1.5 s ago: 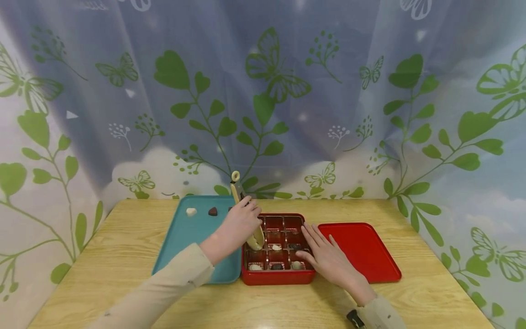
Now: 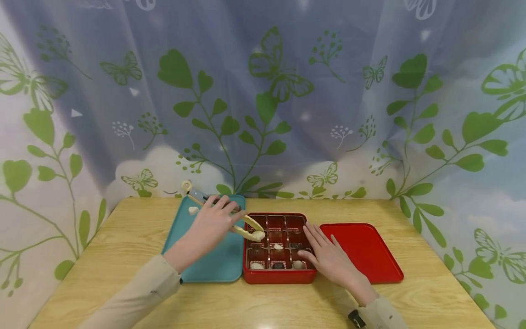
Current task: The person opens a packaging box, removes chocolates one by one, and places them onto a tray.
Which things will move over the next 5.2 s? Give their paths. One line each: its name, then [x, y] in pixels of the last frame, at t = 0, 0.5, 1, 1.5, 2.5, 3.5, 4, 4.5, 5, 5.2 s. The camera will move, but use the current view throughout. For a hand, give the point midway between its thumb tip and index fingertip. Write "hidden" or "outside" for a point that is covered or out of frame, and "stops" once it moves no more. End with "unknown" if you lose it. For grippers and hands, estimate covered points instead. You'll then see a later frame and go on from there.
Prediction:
yellow and steel tongs: [224, 211] [166, 210] [148, 210] [151, 210] [209, 214] [273, 211] [269, 210] [279, 210] stops
small oval white chocolate: [258, 235] [213, 221] [188, 224] stops
left hand: [243, 218] [194, 212] [174, 212] [177, 214] [233, 217] [278, 218] [277, 218] [282, 219] stops

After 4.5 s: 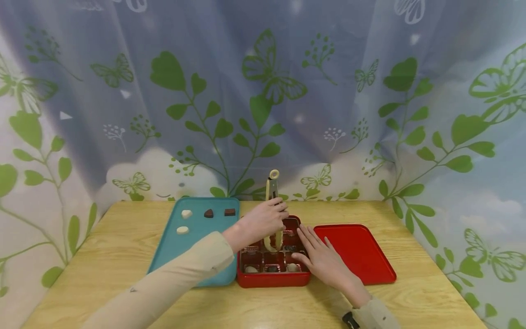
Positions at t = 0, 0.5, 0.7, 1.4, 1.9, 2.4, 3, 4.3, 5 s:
yellow and steel tongs: [274, 212] [277, 214] [275, 214] [245, 207] [189, 203] [167, 210] [168, 213] [245, 216] [272, 209]
triangular white chocolate: [273, 249] [272, 248] [272, 249] [275, 238] [234, 222] [205, 229] stops
left hand: [277, 221] [278, 223] [277, 222] [257, 215] [213, 208] [189, 214] [191, 215] [265, 219] [283, 220]

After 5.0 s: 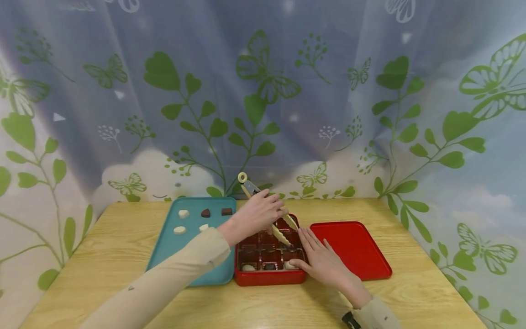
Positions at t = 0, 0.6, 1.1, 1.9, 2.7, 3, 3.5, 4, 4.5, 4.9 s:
yellow and steel tongs: [268, 207] [281, 211] [275, 214] [210, 207] [190, 215] [191, 215] [179, 222] [199, 227] [228, 228] [241, 231]
oval dark chocolate: [289, 249] hidden hidden [257, 218] [225, 227] stops
left hand: [279, 219] [286, 223] [284, 224] [233, 210] [211, 216] [214, 216] [208, 220] [225, 233] [242, 241] [248, 240]

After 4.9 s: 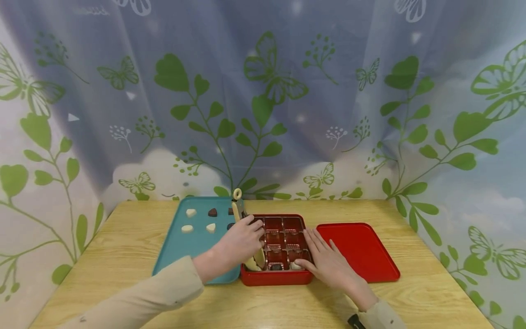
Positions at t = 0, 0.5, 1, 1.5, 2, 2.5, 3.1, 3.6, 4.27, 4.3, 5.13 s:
yellow and steel tongs: [247, 230] [238, 233] [214, 228] [170, 232] [130, 243] [130, 244] [162, 240] [216, 234] [254, 225] [256, 225] [269, 230]
large oval white chocolate: [256, 267] [257, 265] [255, 251] [224, 239] [181, 246] [180, 250] stops
left hand: [255, 240] [251, 242] [237, 236] [203, 231] [166, 240] [170, 239] [196, 236] [240, 238] [267, 234] [268, 234] [275, 240]

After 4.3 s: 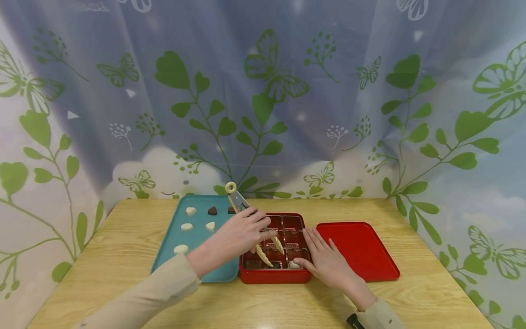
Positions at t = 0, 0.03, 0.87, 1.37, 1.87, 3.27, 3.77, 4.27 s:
yellow and steel tongs: [254, 224] [256, 224] [269, 229] [248, 222] [220, 219] [170, 230] [200, 223] [245, 215]
dark teardrop chocolate: [275, 265] [275, 265] [277, 264] [279, 254] [264, 245] [210, 247] stops
left hand: [267, 232] [268, 232] [275, 238] [265, 235] [242, 228] [200, 233] [228, 227] [266, 224]

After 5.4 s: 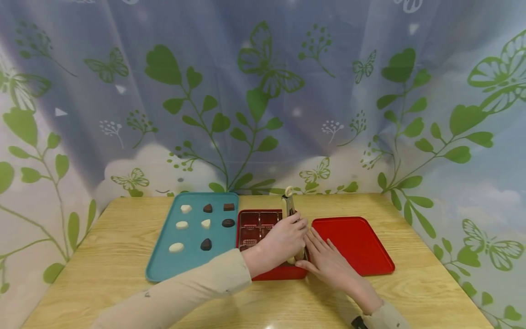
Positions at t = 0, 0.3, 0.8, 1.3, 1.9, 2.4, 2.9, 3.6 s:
yellow and steel tongs: [293, 227] [290, 226] [263, 216] [214, 205] [191, 218] [189, 224] [164, 236] hidden
round white chocolate: hidden hidden [292, 245] [254, 226] [225, 239] [226, 246] stops
left hand: [295, 235] [295, 234] [277, 223] [240, 214] [215, 225] [213, 227] [193, 227] unknown

